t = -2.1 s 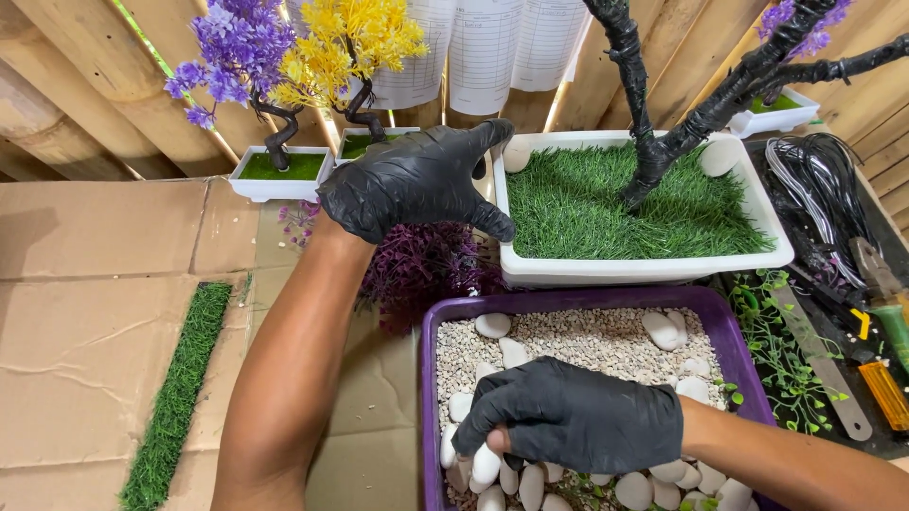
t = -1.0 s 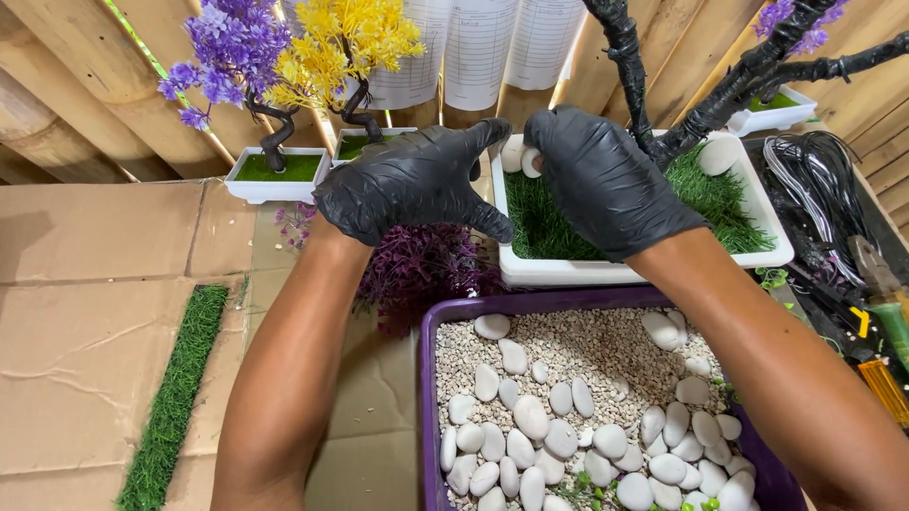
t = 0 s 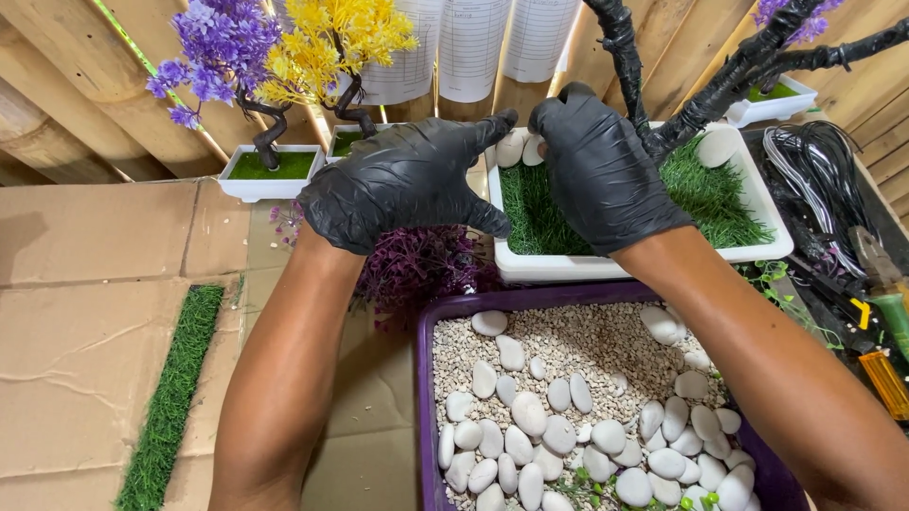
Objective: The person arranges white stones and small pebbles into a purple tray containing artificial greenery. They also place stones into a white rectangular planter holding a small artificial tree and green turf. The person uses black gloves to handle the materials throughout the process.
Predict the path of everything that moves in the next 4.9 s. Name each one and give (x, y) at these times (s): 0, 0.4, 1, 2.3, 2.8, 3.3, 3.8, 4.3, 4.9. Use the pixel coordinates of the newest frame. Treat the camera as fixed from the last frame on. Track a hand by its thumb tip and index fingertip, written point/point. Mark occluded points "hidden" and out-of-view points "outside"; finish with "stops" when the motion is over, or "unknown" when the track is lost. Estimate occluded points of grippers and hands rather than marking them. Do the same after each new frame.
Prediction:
pinkish white oval stone: (528, 413) (528, 413) (528, 413) (528, 413) (535, 416) (524, 170) (511, 171) stops
left hand: (499, 233)/(512, 114) (503, 232)/(528, 123) (504, 230)/(528, 119) (505, 229)/(521, 115) (502, 231)/(516, 118) (500, 233)/(519, 123) (508, 232)/(517, 144) (506, 232)/(519, 140) (507, 240)/(508, 137)
right hand: (556, 137)/(542, 143) (566, 144)/(540, 147) (576, 141)/(542, 140) (563, 402)/(554, 380) (577, 405)/(546, 386) (539, 165)/(532, 148) (535, 164)/(508, 166) (528, 164)/(516, 160) (545, 179)/(523, 166)

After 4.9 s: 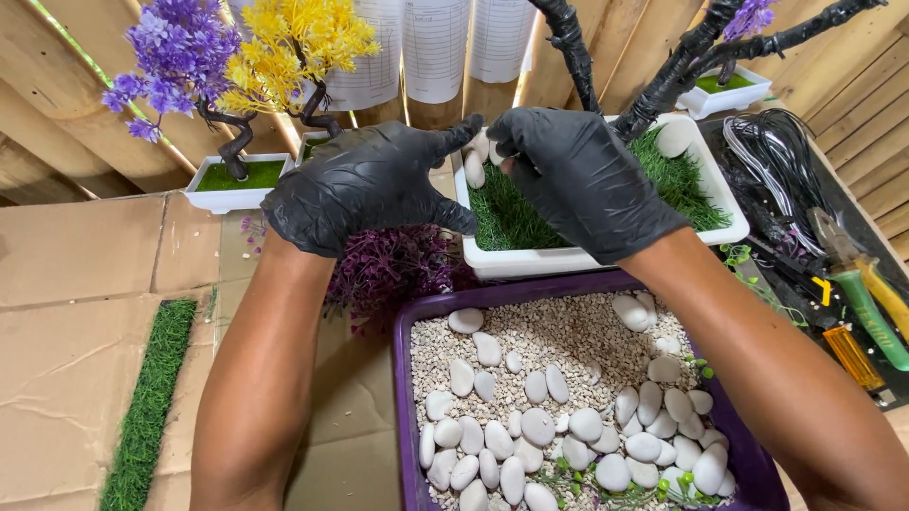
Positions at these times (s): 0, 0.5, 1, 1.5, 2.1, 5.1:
left hand: (475, 239)/(470, 138) (488, 232)/(474, 132) (482, 234)/(467, 149) (476, 234)/(474, 146) (525, 261)/(508, 171) (528, 481)/(508, 498)
right hand: (507, 177)/(485, 165) (500, 198)/(480, 176) (485, 190)/(469, 157) (519, 199)/(501, 157) (531, 233)/(525, 195) (664, 361)/(628, 346)

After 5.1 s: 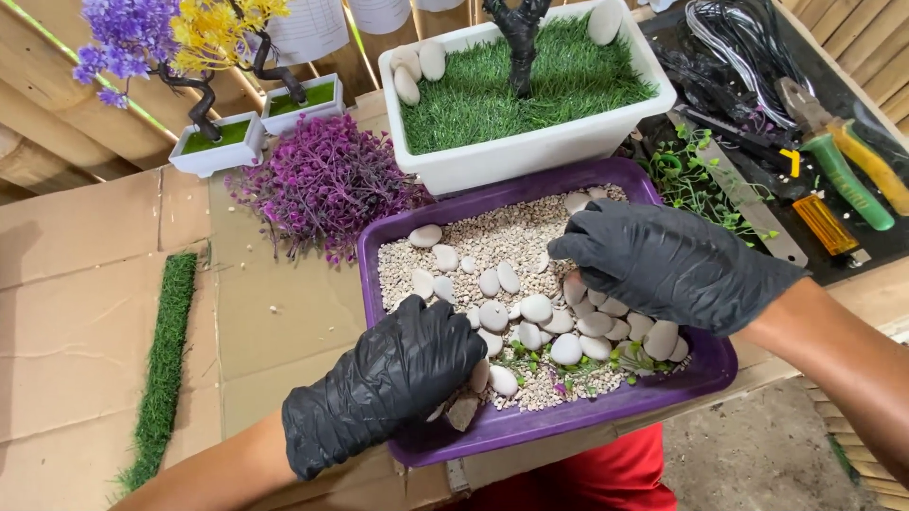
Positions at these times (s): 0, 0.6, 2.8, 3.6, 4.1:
large elongated white stone: (660, 339) (647, 331) (677, 352) stops
flat white stone: hidden (588, 207) (583, 203) (573, 209) (563, 207)
left hand: (473, 353)/(458, 369) (477, 349)/(484, 326) (432, 228)/(444, 238) (397, 245)/(424, 234) (423, 284)/(421, 250)
right hand: (603, 240)/(575, 235) (673, 347)/(654, 295) (600, 217)/(576, 208) (584, 212)/(566, 201) (564, 204)/(563, 204)

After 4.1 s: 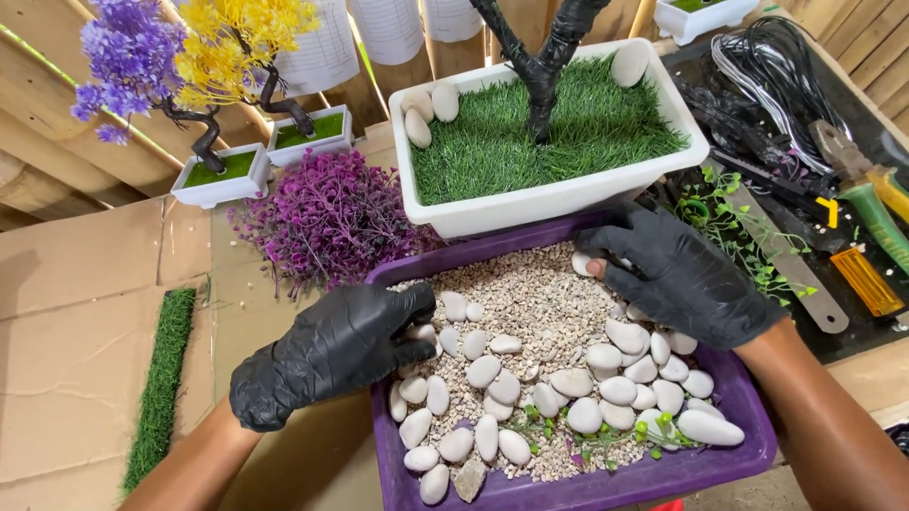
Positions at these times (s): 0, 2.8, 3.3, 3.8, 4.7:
small white stone: hidden (577, 294) (549, 310) (564, 284) (563, 268)
left hand: (431, 340)/(429, 302) (381, 311)/(389, 307) (500, 343)/(483, 354) (489, 357)/(505, 331) (453, 302)/(460, 308)
right hand: (586, 261)/(584, 257) (584, 302)/(565, 280) (568, 290)/(555, 299) (584, 275)/(558, 265) (571, 257)/(565, 277)

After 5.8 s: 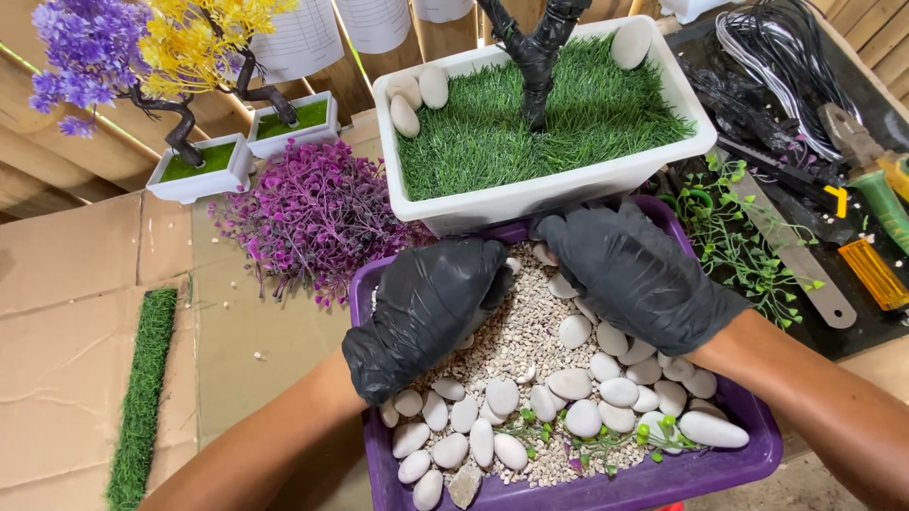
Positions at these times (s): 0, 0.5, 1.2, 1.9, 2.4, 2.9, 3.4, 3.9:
left hand: (457, 278)/(476, 263) (477, 257)/(476, 299) (415, 279)/(426, 304) (428, 287)/(408, 340) (409, 316)/(416, 335) (423, 338)/(386, 366) (429, 358)/(430, 357) (421, 389)/(426, 390)
right hand: (563, 241)/(550, 243) (554, 250)/(542, 239) (573, 272)/(499, 262) (505, 315)/(476, 304) (475, 349)/(485, 340) (498, 328)/(480, 313) (485, 332)/(459, 322) (491, 358)/(491, 349)

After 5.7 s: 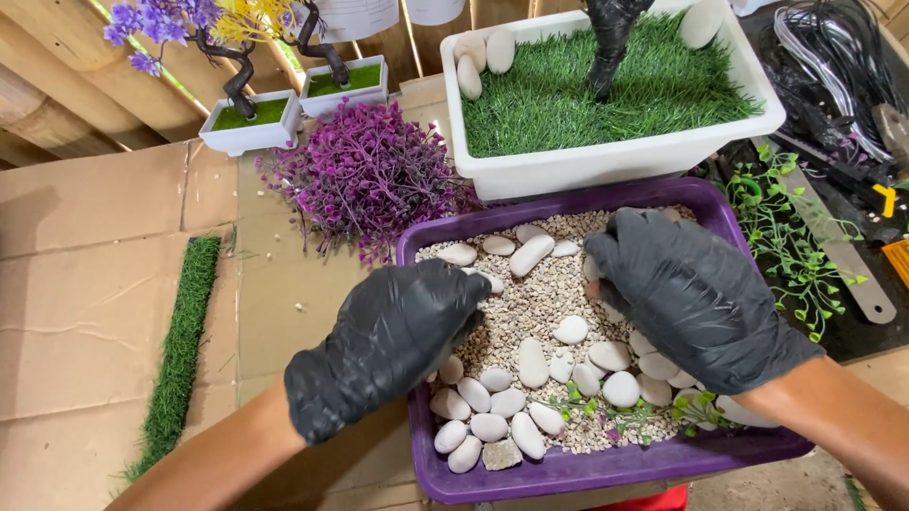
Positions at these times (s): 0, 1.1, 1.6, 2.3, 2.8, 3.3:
slender white stone: (486, 281) (464, 281) stops
left hand: (452, 281)/(443, 311) (461, 342)/(470, 337) (443, 355)/(436, 382) (438, 365)/(428, 384) (457, 343)/(427, 371) (474, 322)/(494, 308)
right hand: (608, 256)/(614, 260) (550, 357)/(543, 333) (533, 277)/(537, 289) (524, 378)/(491, 373) (555, 324)/(524, 329) (535, 343)/(522, 331)

